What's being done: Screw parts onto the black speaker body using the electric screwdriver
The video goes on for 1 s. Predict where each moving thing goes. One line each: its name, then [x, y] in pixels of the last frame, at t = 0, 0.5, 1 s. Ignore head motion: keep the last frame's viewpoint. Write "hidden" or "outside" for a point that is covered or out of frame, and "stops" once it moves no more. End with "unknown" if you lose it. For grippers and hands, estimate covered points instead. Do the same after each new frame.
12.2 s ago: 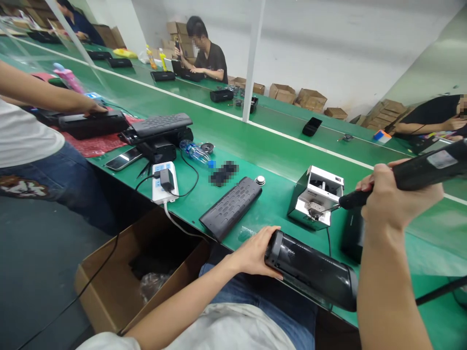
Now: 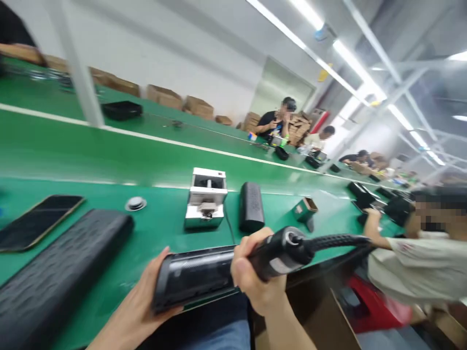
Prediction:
black electric screwdriver: [276, 255] [266, 221] [257, 189]
black speaker body: [198, 277] [206, 276] [214, 275]

